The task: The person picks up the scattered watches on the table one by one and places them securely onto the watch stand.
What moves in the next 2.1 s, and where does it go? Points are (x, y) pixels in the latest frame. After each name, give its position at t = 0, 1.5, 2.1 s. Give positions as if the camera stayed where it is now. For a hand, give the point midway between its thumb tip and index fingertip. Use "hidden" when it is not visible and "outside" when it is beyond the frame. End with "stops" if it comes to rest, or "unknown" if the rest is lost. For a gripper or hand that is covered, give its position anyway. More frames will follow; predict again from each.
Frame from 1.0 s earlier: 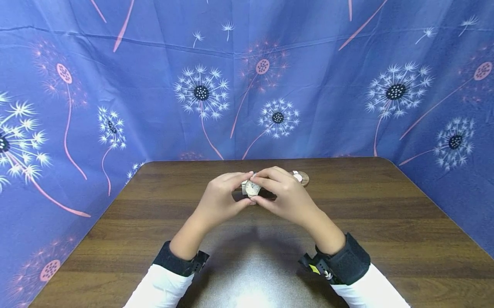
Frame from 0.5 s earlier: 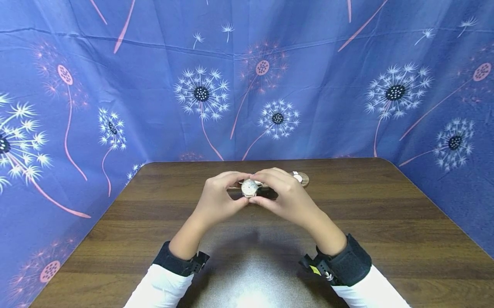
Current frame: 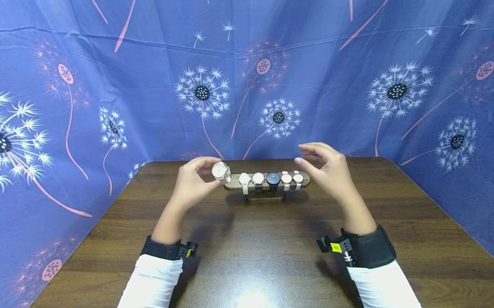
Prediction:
white watch with pale strap: (220, 172) (230, 181) (233, 182)
left hand: (226, 172) (236, 184) (240, 185)
right hand: (303, 154) (312, 178) (310, 178)

